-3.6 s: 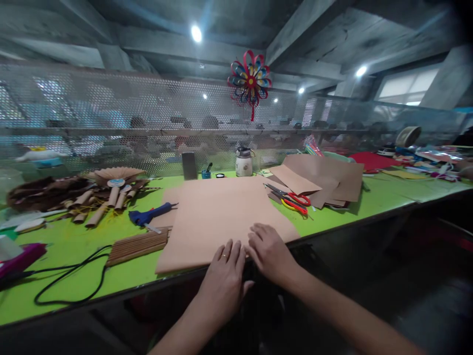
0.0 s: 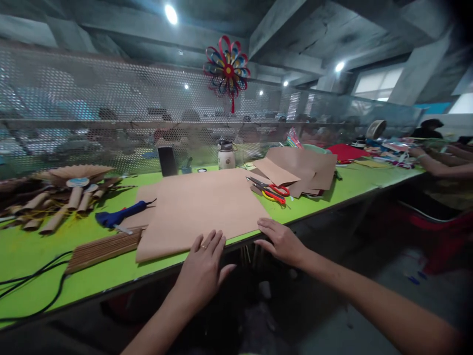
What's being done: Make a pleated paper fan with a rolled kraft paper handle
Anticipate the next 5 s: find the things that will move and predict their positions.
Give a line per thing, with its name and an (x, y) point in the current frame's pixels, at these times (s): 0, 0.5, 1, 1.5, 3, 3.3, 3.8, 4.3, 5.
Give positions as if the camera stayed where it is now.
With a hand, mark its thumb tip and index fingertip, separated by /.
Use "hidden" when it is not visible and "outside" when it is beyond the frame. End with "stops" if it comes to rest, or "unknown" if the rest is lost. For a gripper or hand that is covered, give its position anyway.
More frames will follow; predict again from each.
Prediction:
red and black utility knife: (269, 193) (269, 193) (269, 193) (269, 193) (264, 188) (266, 190) (278, 199) (276, 197) (265, 187)
left hand: (230, 262)/(227, 238) (193, 276)/(188, 251) (163, 293)/(156, 265) (153, 290)/(148, 265) (241, 214)/(233, 213) (242, 217)/(235, 213) (241, 216)/(233, 213) (240, 216)/(232, 213) (230, 204)/(225, 206)
right hand: (256, 241)/(255, 229) (267, 234)/(265, 227) (270, 235)/(265, 228) (273, 229)/(270, 225) (268, 194)/(271, 196) (267, 193)/(271, 198) (279, 193)/(278, 196) (276, 191)/(276, 194) (266, 197)/(271, 197)

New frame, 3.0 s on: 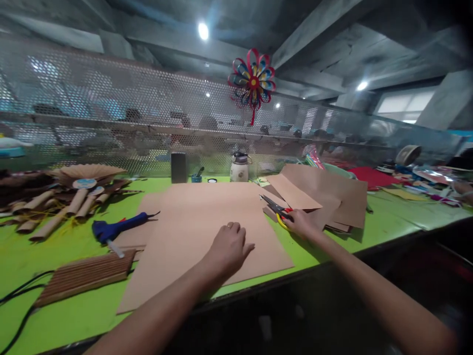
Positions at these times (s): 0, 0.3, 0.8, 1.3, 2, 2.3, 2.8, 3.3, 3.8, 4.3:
large kraft paper sheet: (211, 232) (211, 232) (211, 232) (211, 232) (211, 232) (211, 232) (211, 230) (215, 234) (221, 240) (221, 240)
red and black utility knife: (281, 211) (282, 214) (294, 226) (292, 224) (281, 211) (285, 211) (319, 268) (326, 285) (326, 285) (327, 288)
left hand: (253, 245)/(244, 241) (254, 248)/(246, 241) (254, 247)/(243, 240) (252, 247)/(243, 240) (242, 229)/(235, 230) (240, 229)/(236, 226) (243, 229)/(241, 222) unknown
right hand: (284, 219)/(288, 222) (284, 219)/(288, 224) (297, 219)/(295, 222) (294, 217)/(293, 220) (283, 223)/(288, 223) (291, 221)/(291, 220) (320, 273)/(310, 266) (325, 292)/(314, 277) (329, 295)/(319, 280) (332, 300)/(321, 285)

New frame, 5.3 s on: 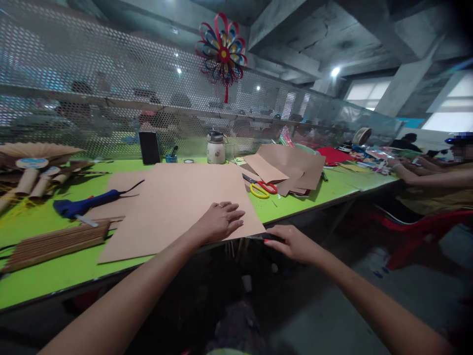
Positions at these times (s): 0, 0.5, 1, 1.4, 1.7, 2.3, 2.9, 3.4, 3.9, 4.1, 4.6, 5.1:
large kraft paper sheet: (188, 203) (187, 203) (186, 204) (186, 204) (187, 205) (200, 201) stops
red and black utility knife: (265, 237) (261, 238) (253, 241) (243, 244) (237, 245) (256, 236) (246, 239) (227, 245) (210, 254) (202, 257) (201, 256) (196, 257)
left hand: (242, 222)/(245, 215) (242, 222)/(245, 216) (242, 222)/(244, 216) (242, 222)/(244, 216) (243, 223)/(244, 217) (198, 232)/(204, 223) (197, 233)/(205, 223) (198, 233)/(205, 224) (198, 233)/(205, 224) (198, 233)/(205, 225) (167, 232)/(172, 230) (163, 236)/(174, 227)
right hand: (267, 243)/(263, 238) (261, 245)/(262, 243) (253, 248)/(252, 244) (243, 252)/(242, 248) (237, 252)/(236, 249) (256, 242)/(255, 238) (244, 246)/(244, 242) (225, 253)/(227, 249) (210, 262)/(213, 255) (201, 266)/(206, 259) (201, 264)/(207, 263) (196, 266)/(201, 264)

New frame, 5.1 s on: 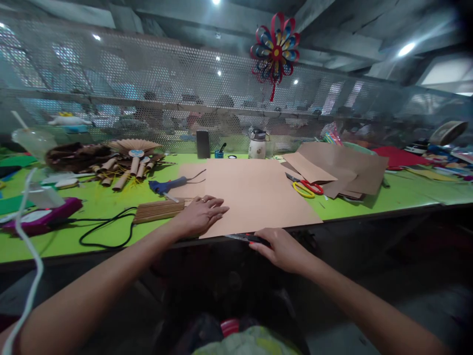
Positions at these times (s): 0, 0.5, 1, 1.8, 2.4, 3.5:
large kraft paper sheet: (251, 193) (253, 195) (252, 195) (243, 193) (244, 191) (323, 160)
red and black utility knife: (250, 238) (233, 242) (215, 259) (292, 194) (293, 191) (311, 180)
left hand: (222, 216)/(228, 210) (222, 216)/(228, 210) (222, 216)/(227, 210) (222, 216)/(215, 208) (244, 205)/(233, 201) (243, 189)/(236, 197)
right hand: (251, 245)/(253, 245) (235, 248)/(240, 248) (223, 264)/(229, 260) (292, 200)/(293, 196) (294, 198)/(294, 195) (310, 188)/(310, 185)

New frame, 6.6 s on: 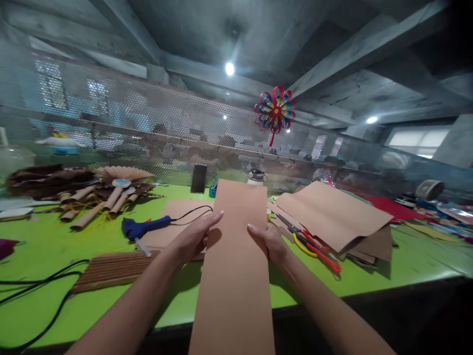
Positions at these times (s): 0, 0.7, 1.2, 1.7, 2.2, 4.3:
kraft paper strip: (236, 266) (229, 286) (224, 282) (222, 270) (221, 221) (237, 223)
left hand: (226, 215)/(225, 227) (228, 228)/(231, 229) (218, 222)/(224, 223) (203, 212)/(214, 214) (211, 208)/(221, 211) (230, 226)/(231, 224)
right hand: (250, 227)/(244, 221) (256, 224)/(253, 218) (250, 242)/(240, 231) (241, 283)/(229, 270) (248, 232)/(240, 237) (254, 227)/(256, 235)

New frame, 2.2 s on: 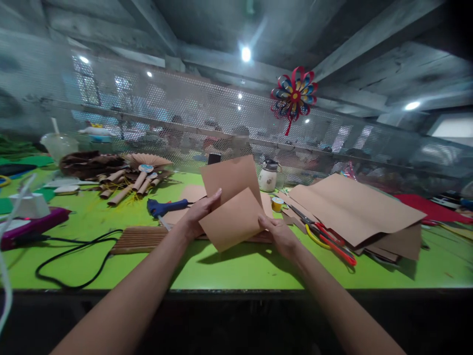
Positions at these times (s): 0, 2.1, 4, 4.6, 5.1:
kraft paper strip: (233, 205) (248, 208) (246, 233) (249, 230) (262, 210)
left hand: (224, 192)/(233, 196) (242, 211)/(242, 209) (241, 215)/(241, 214) (241, 213)/(242, 218) (229, 191)/(242, 200)
right hand: (259, 217)/(251, 222) (265, 213)/(267, 222) (263, 225)/(257, 214) (260, 223)/(260, 213) (275, 210)/(272, 205)

